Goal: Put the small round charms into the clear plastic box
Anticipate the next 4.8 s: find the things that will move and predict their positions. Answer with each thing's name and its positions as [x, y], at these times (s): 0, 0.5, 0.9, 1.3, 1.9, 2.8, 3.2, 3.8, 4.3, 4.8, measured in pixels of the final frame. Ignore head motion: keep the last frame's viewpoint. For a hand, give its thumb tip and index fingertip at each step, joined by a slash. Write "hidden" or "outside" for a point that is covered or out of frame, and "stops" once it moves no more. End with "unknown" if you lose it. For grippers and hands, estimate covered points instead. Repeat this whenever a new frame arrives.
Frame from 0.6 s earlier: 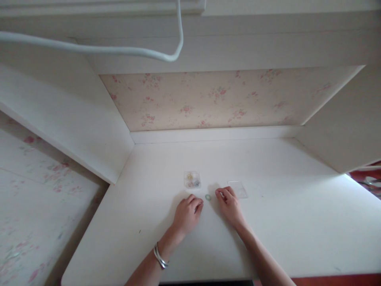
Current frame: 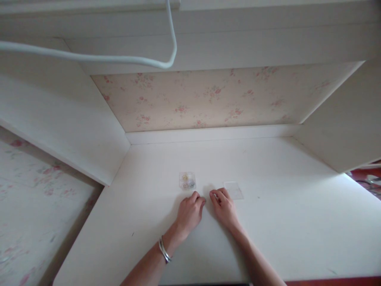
left hand: [204, 203]/[205, 204] [204, 203]/[206, 204] [194, 187]/[197, 187] [191, 177]/[194, 178] [185, 197]/[188, 200] [180, 198]/[183, 201] [195, 205]/[197, 207] [203, 202]/[204, 206] [192, 178]/[192, 179] [179, 176]/[180, 174]
right hand: [212, 195]/[210, 194] [213, 195]/[209, 194] [207, 203]/[203, 201] [206, 202]/[203, 204] [209, 199]/[204, 200] [200, 177]/[197, 178] [211, 195]/[208, 196] [213, 194]/[209, 195] [214, 194]/[209, 195] [218, 197]/[214, 195]

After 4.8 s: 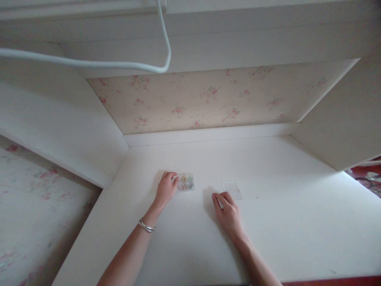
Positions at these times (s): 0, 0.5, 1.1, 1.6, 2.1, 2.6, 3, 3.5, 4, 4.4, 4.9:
clear plastic box: [186, 182] [189, 185] [194, 201] [196, 202] [197, 202] [199, 202] [198, 202] [198, 202] [197, 204] [197, 205] [243, 182]
clear square plastic lid: [232, 190] [227, 190] [203, 201] [198, 201] [197, 201] [198, 201] [197, 201] [197, 201] [196, 204] [196, 204] [242, 181]
left hand: [177, 177]/[177, 175] [182, 189]/[182, 182] [191, 210]/[189, 196] [196, 218]/[190, 194] [192, 213]/[193, 199] [192, 209]/[193, 202] [191, 207]/[191, 196] [191, 208]/[194, 197] [187, 204]/[191, 197] [186, 206]/[192, 198] [188, 208]/[193, 203]
right hand: [215, 198]/[212, 195] [226, 199]/[224, 198] [214, 201]/[210, 197] [207, 202]/[204, 204] [206, 206]/[204, 196] [205, 207]/[203, 197] [204, 207]/[204, 195] [202, 206]/[202, 195] [191, 212]/[199, 194] [193, 214]/[198, 195] [236, 184]/[241, 176]

